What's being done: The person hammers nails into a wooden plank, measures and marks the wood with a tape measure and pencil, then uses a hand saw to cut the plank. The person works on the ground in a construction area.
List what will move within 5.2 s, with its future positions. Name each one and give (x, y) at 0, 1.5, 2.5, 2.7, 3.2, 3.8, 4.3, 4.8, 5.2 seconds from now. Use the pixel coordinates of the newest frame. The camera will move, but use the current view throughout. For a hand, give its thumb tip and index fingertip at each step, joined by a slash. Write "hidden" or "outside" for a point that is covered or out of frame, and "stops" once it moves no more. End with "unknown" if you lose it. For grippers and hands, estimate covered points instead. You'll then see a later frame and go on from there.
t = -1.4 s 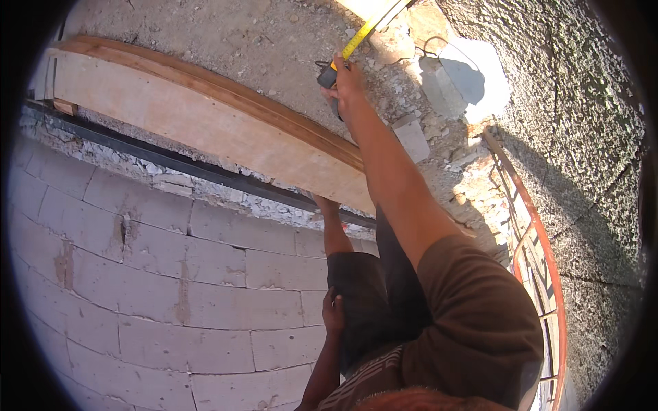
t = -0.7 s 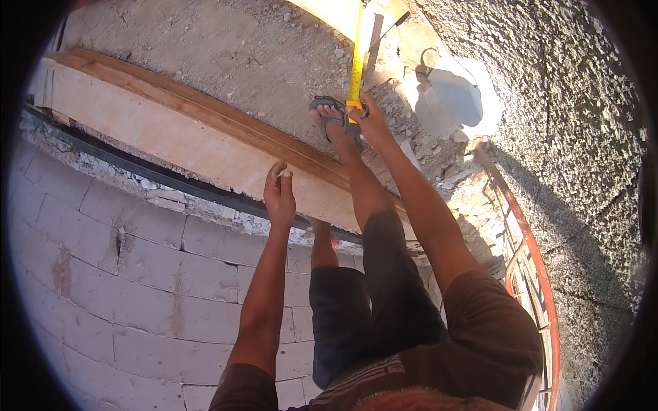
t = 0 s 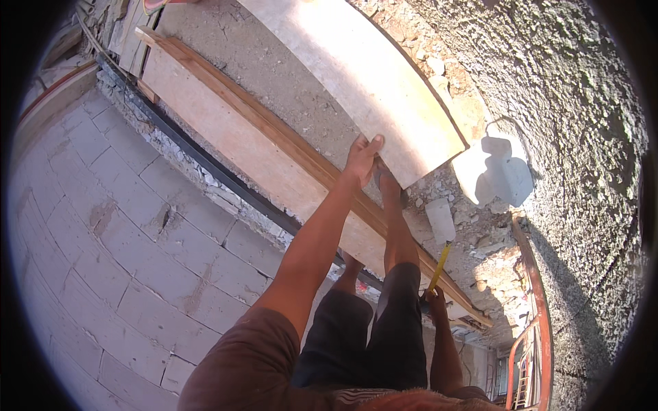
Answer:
yellow and black tape measure: (428, 300) (365, 356) (351, 341) (354, 340) (363, 350) (368, 340) (357, 352) (354, 369) (387, 346)
short plywood board: (355, 72) (256, 346) (227, 307) (229, 322) (270, 344) (414, 379) (452, 377) (449, 353) (445, 323)
left hand: (380, 134)/(381, 128) (183, 313)/(181, 300) (189, 302)/(191, 294) (187, 310)/(189, 299) (193, 317)/(189, 307) (345, 378)/(335, 365) (453, 376)/(451, 365) (443, 347)/(435, 341) (422, 322)/(418, 316)
right hand: (426, 290)/(433, 285) (360, 353)/(364, 348) (348, 337)/(351, 331) (352, 338)/(358, 331) (365, 349)/(369, 342) (377, 341)/(376, 335) (371, 356)/(365, 346) (365, 370)/(358, 362) (388, 349)/(387, 341)

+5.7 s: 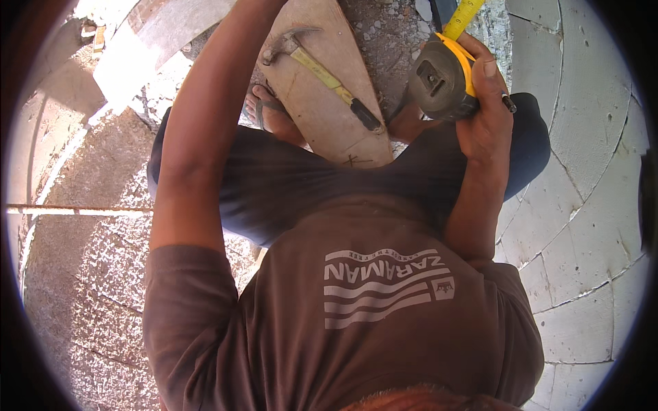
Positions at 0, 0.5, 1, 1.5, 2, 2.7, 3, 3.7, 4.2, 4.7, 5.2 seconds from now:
yellow and black tape measure: (444, 79) (394, 80) (199, 95) (221, 24) (193, 34) (240, 14) (231, 21) (227, 27) (221, 29) (215, 31) (211, 27)
short plywood board: (180, 23) outside stops
blue pencil: (509, 104) (434, 76) (580, 64) hidden outside hidden hidden outside outside outside outside
left hand: outside (421, 35)/(423, 39) (179, 31)/(226, 22) outside outside/(219, 7) outside outside outside/(224, 6) outside/(216, 6) outside/(209, 5) outside/(209, 3)
right hand: (479, 58)/(451, 38) (412, 61)/(403, 41) unknown

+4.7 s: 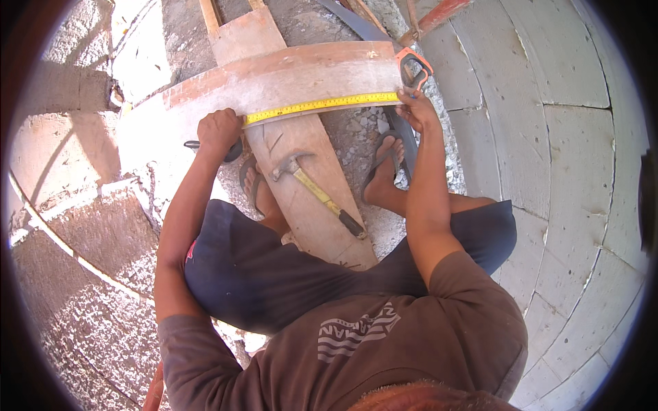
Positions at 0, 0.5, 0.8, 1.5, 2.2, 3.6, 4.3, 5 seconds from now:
blue pencil: (413, 94) (412, 92) (414, 95) (364, 85) (356, 91) (333, 89) stops
left hand: (244, 118)/(227, 125) (245, 118)/(227, 123) (248, 116)/(226, 121) (245, 119)/(227, 120) (267, 117)/(293, 106) (264, 109)/(292, 108) stops
right hand: (398, 90)/(400, 89) (398, 91)/(401, 89) (399, 92)/(407, 87) (356, 83)/(356, 73) (342, 92)/(345, 81) (314, 96)/(319, 94) stops

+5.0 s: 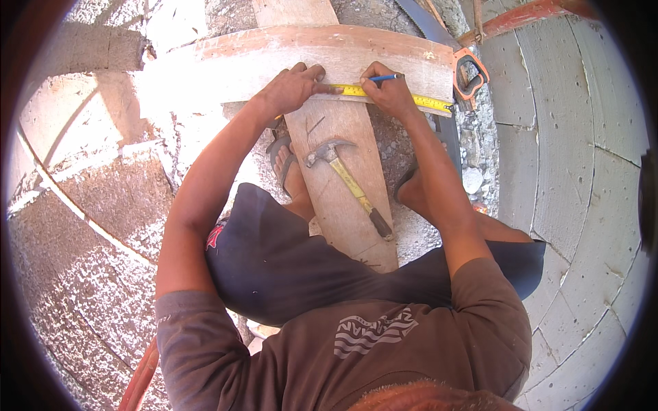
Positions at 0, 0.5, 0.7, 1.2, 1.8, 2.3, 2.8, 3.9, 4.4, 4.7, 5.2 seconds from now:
yellow and black tape measure: (275, 122) (274, 122) (276, 126) (280, 136) (270, 118) (240, 164) (199, 38) (258, 35) stops
short plywood board: (303, 62) (303, 62) (303, 62) (328, 56) (327, 58) (305, 62) (323, 59) (306, 59) stops
blue pencil: (382, 78) (383, 78) (385, 76) (496, 78) (460, 86) (453, 91) (446, 95) (454, 75) (386, 17) (384, 22) (382, 24)
left hand: (304, 87)/(338, 91) (307, 85)/(338, 92) (307, 88)/(338, 89) (302, 91)/(311, 84) (307, 58)/(300, 66) (184, 124)/(194, 127) (281, 22)/(270, 37) (328, 39)/(316, 42) (332, 33)/(321, 32) stops
right hand: (363, 82)/(366, 80) (363, 82)/(368, 82) (365, 79)/(369, 79) (488, 59)/(489, 52) (452, 76)/(464, 66) (446, 80)/(458, 72) (443, 82)/(455, 75) (452, 60)/(466, 45) (365, 20)/(368, 22) stops

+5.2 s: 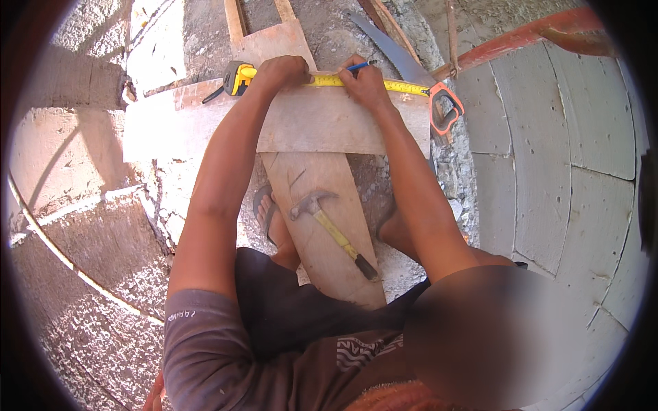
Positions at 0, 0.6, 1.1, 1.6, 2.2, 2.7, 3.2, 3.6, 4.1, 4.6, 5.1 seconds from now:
yellow and black tape measure: (239, 78) (239, 79) (239, 79) (225, 91) (492, 381) (455, 363) (411, 235) (395, 266) stops
short plywood board: (280, 115) (280, 115) (280, 115) (280, 115) (280, 115) (280, 115) (315, 124) (314, 113) (304, 105) (303, 109) (306, 145)
blue pencil: (359, 67) (357, 67) (359, 67) (381, 106) (368, 147) (454, 208) hidden hidden hidden (445, 100) (490, 72)
hand saw with orange handle: (411, 70) (411, 70) (411, 70) (411, 70) (411, 70) (411, 70) (411, 70) (411, 70) (413, 68) (421, 74) (428, 9)
left hand: (309, 78)/(300, 75) (309, 80)/(300, 75) (310, 81)/(299, 75) (315, 63)/(301, 73) unknown
right hand: (340, 69)/(346, 70) (340, 68)/(347, 70) (340, 69)/(345, 72) (356, 96)/(347, 93) (317, 167)/(342, 85) (439, 200)/(383, 159) (404, 189)/(405, 174) (394, 193)/(407, 195) (430, 117)/(434, 109) (441, 101)/(445, 103) (478, 78)/(473, 71)

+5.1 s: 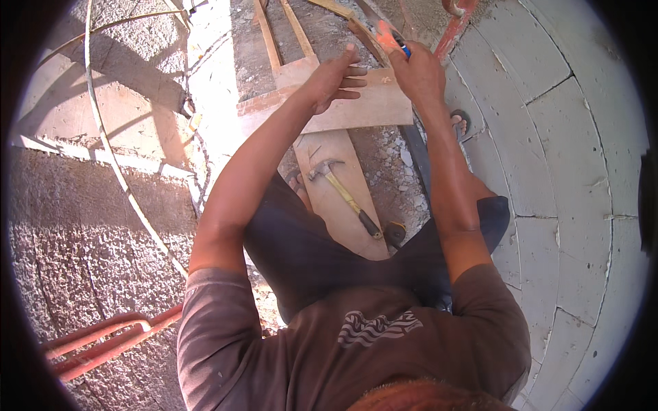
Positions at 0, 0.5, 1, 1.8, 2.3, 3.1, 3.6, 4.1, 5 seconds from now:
short plywood board: (314, 107) (310, 102) (316, 119) (319, 126) stops
blue pencil: (403, 47) hidden hidden (399, 135) (379, 156) (373, 163) (370, 164) (371, 164) (376, 162)
hand saw with orange handle: (378, 31) (260, 50) (277, 62) (340, 122) (341, 127) stops
left hand: (352, 57)/(358, 68) (279, 65)/(283, 66) (275, 84)/(284, 81) (350, 162)/(356, 159) (323, 144)/(316, 137) (339, 146)/(332, 125) stops
right hand: (392, 51)/(399, 52) (381, 119)/(387, 127) (402, 122)/(397, 126) (388, 125)/(390, 136) (371, 155)/(376, 161) (366, 160)/(368, 166) stops

